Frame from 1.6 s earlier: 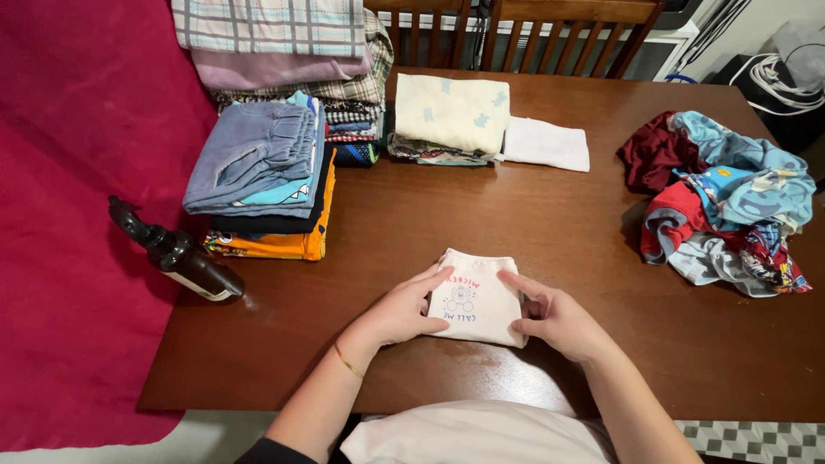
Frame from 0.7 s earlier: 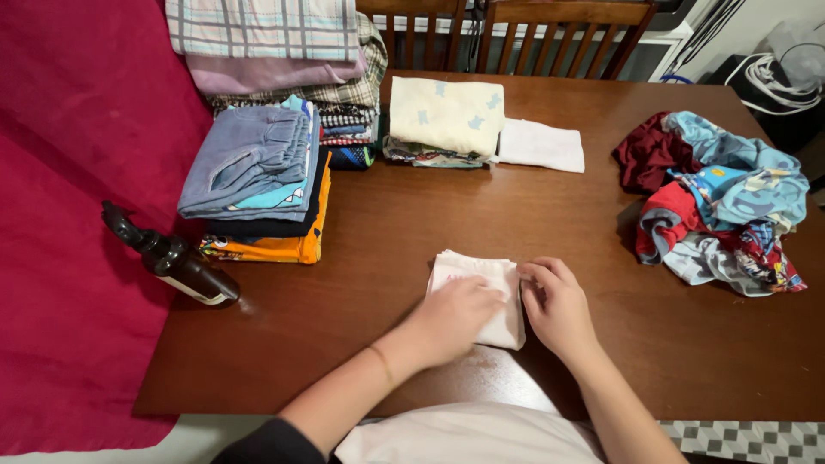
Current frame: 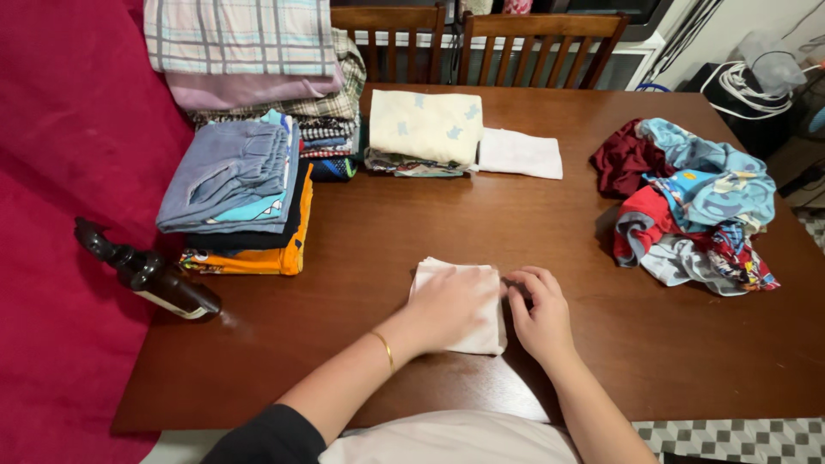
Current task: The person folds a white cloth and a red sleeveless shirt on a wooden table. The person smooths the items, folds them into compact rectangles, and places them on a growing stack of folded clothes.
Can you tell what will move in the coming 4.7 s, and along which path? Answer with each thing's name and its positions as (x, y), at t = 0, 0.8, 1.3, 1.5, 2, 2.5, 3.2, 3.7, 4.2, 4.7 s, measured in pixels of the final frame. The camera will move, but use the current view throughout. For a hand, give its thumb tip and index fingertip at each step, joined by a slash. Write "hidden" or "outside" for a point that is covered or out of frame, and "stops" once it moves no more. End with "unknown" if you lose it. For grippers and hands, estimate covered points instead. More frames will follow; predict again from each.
folded white cloth with Mickey print: (459, 307) (462, 317) (475, 292) (478, 258) (451, 160) (420, 104) (413, 106) (423, 113) stops
left hand: (483, 325)/(496, 290) (472, 302)/(472, 274) (451, 278)/(459, 256) (437, 235)/(444, 224) (413, 168)/(407, 135) (394, 103)/(379, 72) (375, 124)/(380, 106) (444, 181)/(422, 147) (500, 259)/(488, 226) (499, 262)/(488, 235)
right hand: (513, 287)/(510, 275) (495, 297)/(501, 269) (499, 288)/(489, 270) (506, 253)/(495, 233) (490, 148)/(477, 142) (451, 109)/(458, 97) (442, 131)/(448, 118) (475, 188)/(481, 176) (564, 226)/(567, 213) (634, 236)/(676, 235)

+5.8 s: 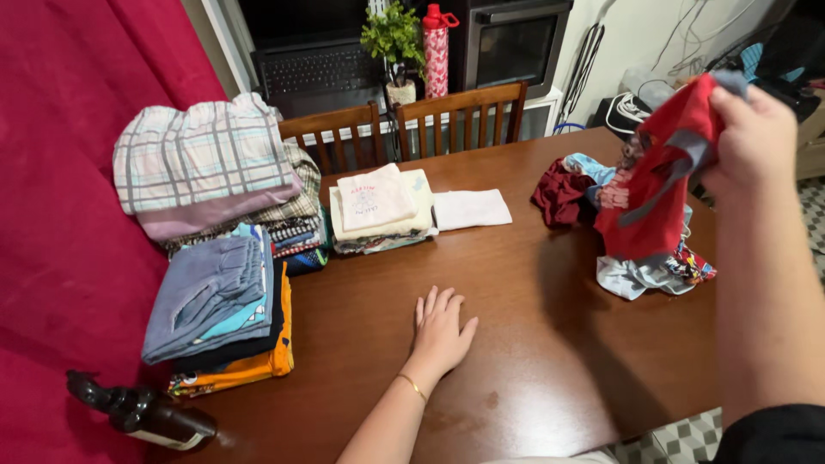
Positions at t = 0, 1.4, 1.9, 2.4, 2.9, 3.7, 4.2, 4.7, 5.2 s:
red sleeveless shirt with bear print: (655, 178) (529, 269) (417, 349) (407, 352) (406, 326) (407, 327) (410, 327) (425, 294) (416, 228)
left hand: (473, 321)/(460, 300) (499, 275)/(482, 255) (342, 298)/(317, 278) outside/(399, 436) (429, 327)/(424, 316) (380, 330)/(388, 299) (379, 377)/(392, 369) (343, 381)/(312, 360) (190, 187)/(184, 167)
right hand: (713, 94)/(706, 85) (599, 106)/(580, 108) (396, 219)/(395, 199) (442, 368)/(438, 370) (450, 349)/(446, 334) (490, 321)/(496, 319) (497, 295)/(485, 286) (519, 238)/(529, 224) (608, 102)/(599, 98)

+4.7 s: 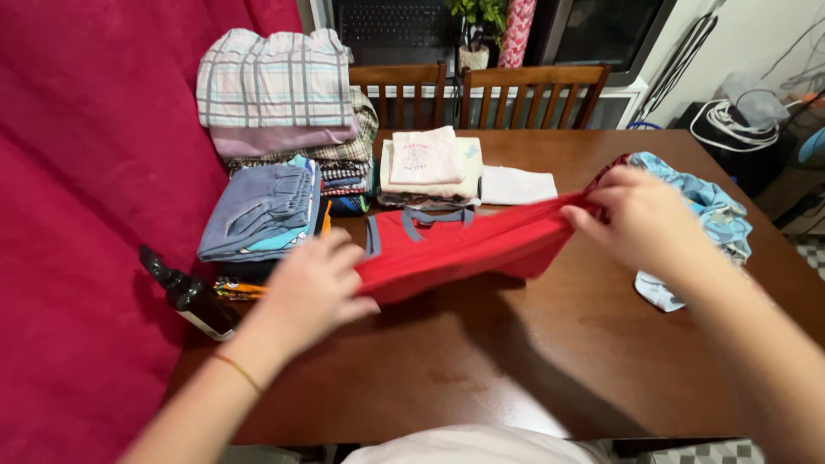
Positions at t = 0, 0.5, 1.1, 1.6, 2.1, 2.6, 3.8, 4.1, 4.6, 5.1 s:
red sleeveless shirt with bear print: (462, 250) (469, 177) (481, 164) (452, 203) (442, 279) (437, 333) (436, 320) stops
left hand: (368, 312)/(345, 287) (271, 91)/(268, 72) (262, 83)/(252, 66) (295, 62)/(291, 42) (314, 353)/(318, 349) (382, 308)/(381, 303) (451, 314)/(436, 272) (450, 315)/(435, 272) (380, 257)/(370, 234) (376, 255)/(374, 236)
right hand: (570, 216)/(585, 204) (710, 81)/(701, 75) (716, 77)/(714, 70) (659, 40)/(657, 28) (609, 308)/(605, 312) (515, 297)/(504, 289) (486, 232)/(494, 227) (499, 217)/(506, 217) (506, 227)/(494, 227) (504, 241)/(487, 224)

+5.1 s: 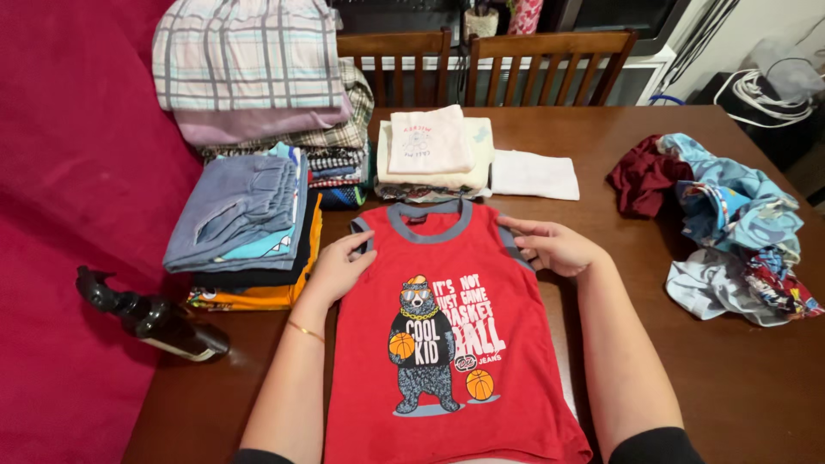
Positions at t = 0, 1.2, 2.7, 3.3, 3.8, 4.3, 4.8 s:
left hand: (373, 258)/(371, 235) (410, 259)/(401, 242) (393, 268)/(383, 241) (355, 279)/(340, 272) (356, 265)/(342, 264) (358, 304)/(336, 252) (358, 288)/(355, 256)
right hand: (517, 242)/(498, 221) (472, 241)/(470, 235) (504, 233)/(503, 221) (523, 272)/(531, 262) (544, 268)/(546, 264) (542, 277)/(539, 253) (557, 272)/(549, 258)

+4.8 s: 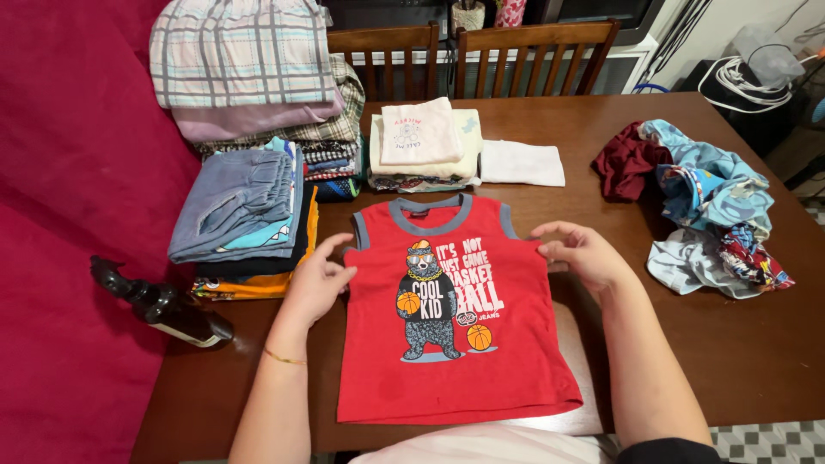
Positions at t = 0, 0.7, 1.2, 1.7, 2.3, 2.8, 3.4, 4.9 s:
red sleeveless shirt with bear print: (449, 302) (464, 201) (462, 208) (456, 203) (453, 183) (445, 282) (444, 309) (444, 309)
left hand: (354, 271)/(351, 241) (288, 148)/(273, 112) (285, 149)/(267, 119) (299, 148)/(289, 127) (308, 112)/(301, 103) (345, 326)/(345, 318) (366, 320)/(362, 309) (415, 306)/(386, 266)
right hand: (545, 251)/(538, 237) (655, 121)/(665, 109) (648, 138)/(661, 127) (618, 125)/(625, 120) (596, 88)/(597, 84) (555, 304)/(546, 303) (544, 311)/(533, 299) (466, 288)/(486, 244)

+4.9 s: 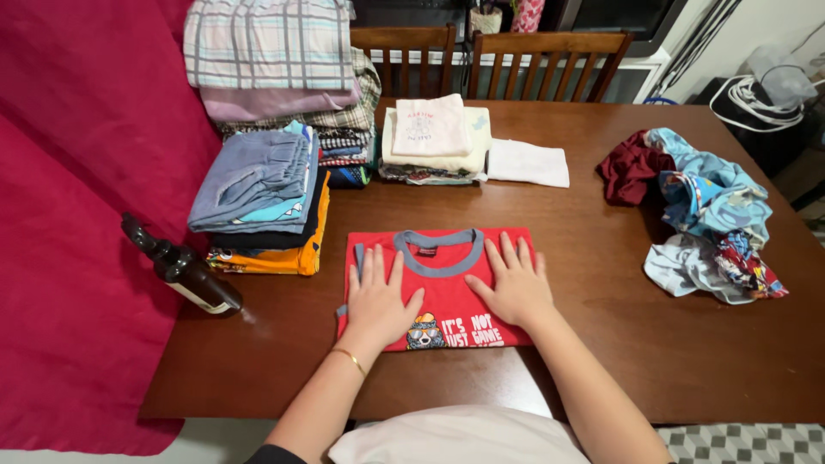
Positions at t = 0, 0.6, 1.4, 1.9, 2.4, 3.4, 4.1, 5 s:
red sleeveless shirt with bear print: (441, 290) (441, 290) (441, 290) (441, 290) (441, 290) (436, 308) (469, 301) (479, 286)
left hand: (420, 294)/(395, 254) (406, 293)/(376, 255) (438, 312)/(430, 274) (408, 334)/(385, 285) (355, 323)/(338, 331) (362, 302)/(358, 276) (433, 236)/(422, 239) (485, 343)/(476, 319)
right hand: (471, 280)/(493, 240) (471, 293)/(485, 254) (442, 317)/(456, 275) (477, 326)/(486, 272) (386, 370)/(387, 347) (367, 397)/(367, 388) (473, 345)/(472, 345) (542, 316)/(542, 338)

